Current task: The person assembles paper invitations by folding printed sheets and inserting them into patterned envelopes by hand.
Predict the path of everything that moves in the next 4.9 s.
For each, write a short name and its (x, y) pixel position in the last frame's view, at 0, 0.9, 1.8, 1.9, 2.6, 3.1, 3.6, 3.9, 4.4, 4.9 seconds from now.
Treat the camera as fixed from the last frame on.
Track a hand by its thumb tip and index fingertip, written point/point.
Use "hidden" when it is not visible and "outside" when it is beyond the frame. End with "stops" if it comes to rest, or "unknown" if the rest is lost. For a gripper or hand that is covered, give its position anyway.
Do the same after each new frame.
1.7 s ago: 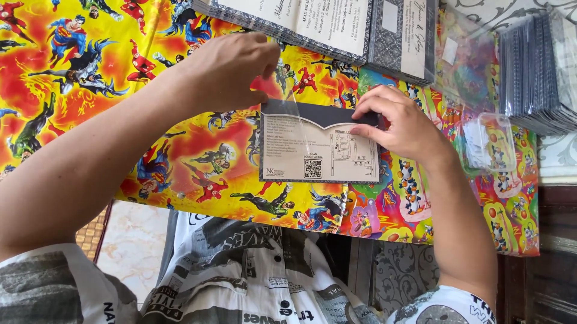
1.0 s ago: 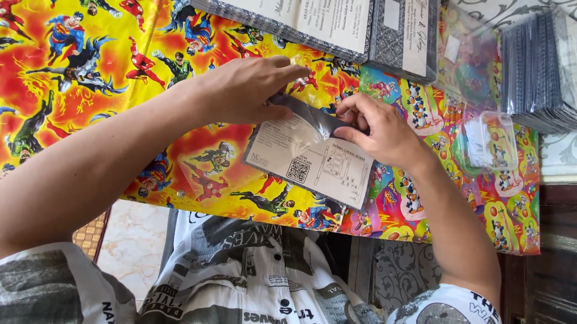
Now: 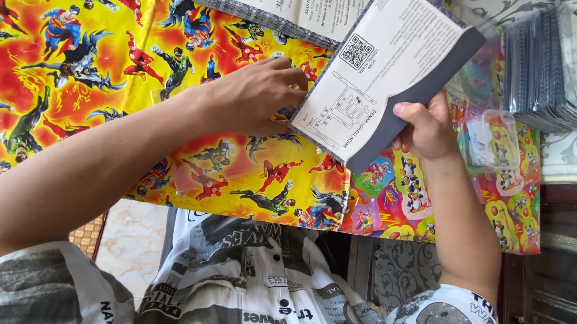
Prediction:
folded navy and cream invitation card: (388, 76) (378, 84) (389, 77) (388, 75) (381, 66) (380, 62) (383, 61) (389, 59) (385, 61) (381, 60)
clear plastic sleeve: (236, 117) (235, 122) (236, 122) (236, 122) (239, 128) stops
left hand: (291, 133)/(302, 104) (297, 136)/(306, 102) (300, 136)/(310, 103) (300, 135)/(310, 100) (310, 133)/(291, 85) (311, 129)/(294, 81) (311, 129)/(296, 81) (311, 131)/(296, 82) (312, 130)/(294, 80) (312, 126)/(293, 80)
right hand: (398, 105)/(399, 87) (387, 102)/(385, 96) (398, 96)/(396, 83) (396, 95)/(394, 82) (378, 94)/(379, 107) (371, 95)/(372, 96) (372, 94)/(371, 99) (380, 90)/(377, 105) (377, 94)/(376, 99) (374, 92)/(371, 96)

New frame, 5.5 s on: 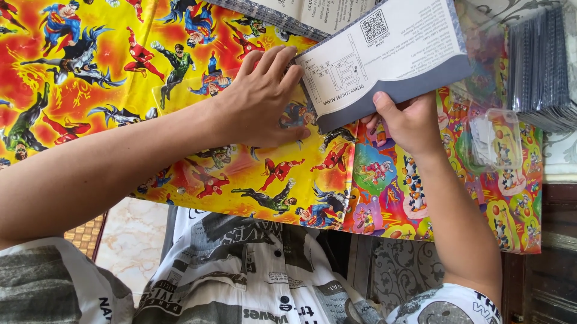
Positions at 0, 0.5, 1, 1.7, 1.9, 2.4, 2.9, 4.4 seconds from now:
folded navy and cream invitation card: (382, 61) (387, 56) (385, 59) (384, 57) (385, 56) (392, 54) (397, 52) (408, 49)
left hand: (311, 133)/(294, 76) (313, 133)/(304, 80) (319, 125)/(305, 66) (309, 91)/(298, 40) (294, 64)/(287, 32) (305, 69)/(302, 39) (308, 70)/(302, 42) (313, 65)/(298, 66)
right hand: (375, 93)/(376, 97) (353, 102)/(356, 106) (348, 108)/(355, 108) (348, 111)/(352, 115) (349, 111)/(353, 115) (358, 109)/(359, 116) (358, 110)/(359, 116) (366, 100)/(369, 109)

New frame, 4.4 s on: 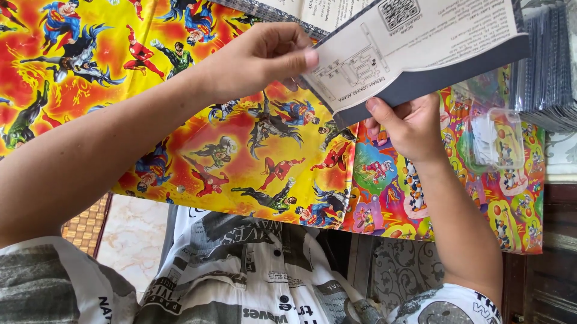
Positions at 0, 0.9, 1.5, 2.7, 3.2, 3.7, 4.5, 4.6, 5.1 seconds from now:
folded navy and cream invitation card: (410, 50) (437, 45) (419, 58) (383, 54) (347, 72) (356, 89) (357, 92) stops
clear plastic sleeve: (252, 131) (258, 94) (257, 101) (237, 145) (267, 159) (280, 175) (281, 180) stops
left hand: (314, 66)/(299, 67) (314, 78)/(305, 23) (323, 143)/(330, 84) (313, 63)/(323, 53) (287, 75)/(299, 65) (297, 111)/(307, 97) (299, 115)/(311, 99) (299, 114)/(308, 97) (299, 101)/(299, 105)
right hand: (368, 101)/(371, 110) (382, 100)/(386, 110) (362, 117)/(364, 113) (367, 96)/(387, 76) (341, 112)/(340, 102) (320, 128)/(320, 112) (316, 127)/(315, 115) (316, 127)/(317, 117) (314, 128)/(321, 110)

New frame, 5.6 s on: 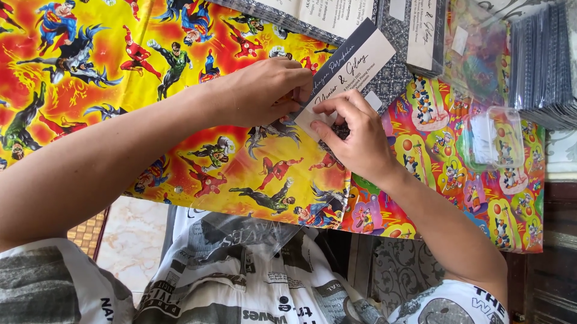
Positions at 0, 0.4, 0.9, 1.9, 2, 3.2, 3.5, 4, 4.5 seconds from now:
folded navy and cream invitation card: (352, 93) (353, 91) (352, 91) (353, 92) (353, 92) (350, 97) (349, 98) (343, 104) (341, 108)
left hand: (295, 103)/(298, 101) (300, 110)/(302, 108) (301, 102)/(295, 103) (307, 97)/(308, 88) (307, 98)/(307, 86) (303, 104)/(308, 78) (304, 105)/(308, 79) (304, 107)/(314, 82) (314, 99)/(299, 98)
right hand: (313, 123)/(316, 111) (315, 121)/(317, 111) (315, 119)/(315, 113) (331, 130)/(329, 125) (331, 129)/(329, 125) (341, 119)/(333, 110) (339, 119)/(331, 110) (337, 124)/(328, 117) (330, 130)/(331, 128)

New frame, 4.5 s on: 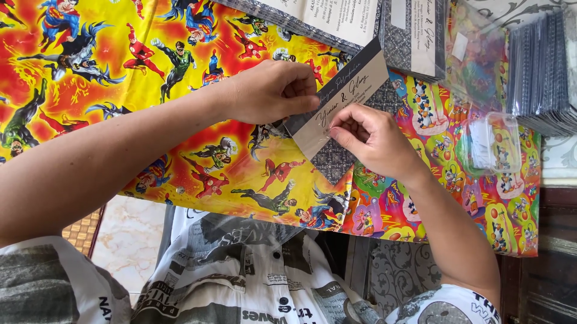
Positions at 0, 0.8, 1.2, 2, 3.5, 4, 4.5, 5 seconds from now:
folded navy and cream invitation card: (343, 112) (335, 120) (331, 123) (320, 144) (326, 141) (324, 143) (314, 160) (307, 165)
clear plastic sleeve: (283, 180) (287, 190) (290, 192) (296, 182) (319, 151) (318, 151) (310, 164) (305, 168)
left hand: (317, 103)/(302, 102) (312, 102)/(310, 96) (311, 102)/(305, 107) (314, 95)/(300, 107) (322, 88)/(300, 98) (320, 87)/(312, 100) (331, 81)/(322, 99) (317, 114)/(303, 107)
right hand: (332, 133)/(333, 131) (330, 132)/(331, 134) (331, 130)/(330, 132) (336, 123)/(333, 126) (333, 131)/(334, 138) (340, 120)/(343, 125) (350, 111)/(347, 112) (361, 100)/(358, 104)

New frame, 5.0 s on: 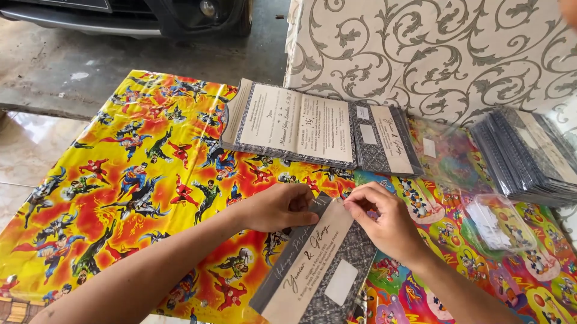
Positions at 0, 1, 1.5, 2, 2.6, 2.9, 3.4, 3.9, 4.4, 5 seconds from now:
folded navy and cream invitation card: (316, 265) (310, 258) (301, 265) (302, 265) (288, 266) (298, 239) (329, 193) (326, 192) (319, 215) (322, 217)
clear plastic sleeve: (314, 268) (308, 262) (300, 267) (300, 267) (288, 266) (298, 239) (329, 193) (326, 192) (316, 215) (318, 218)
left hand: (316, 219)/(305, 215) (316, 213)/(309, 212) (316, 214)/(308, 215) (315, 213)/(307, 216) (316, 207)/(310, 211) (309, 182)/(306, 184) (293, 162)/(289, 154) (266, 144)/(288, 161) (279, 152)/(277, 155) (277, 203)/(275, 192)
right hand: (349, 204)/(347, 207) (355, 197)/(352, 198) (346, 207)/(345, 189) (348, 207)/(345, 193) (343, 213)/(338, 195) (350, 206)/(348, 182) (353, 221)/(358, 218) (350, 225)/(338, 216) (333, 230)/(331, 219) (326, 239)/(323, 198)

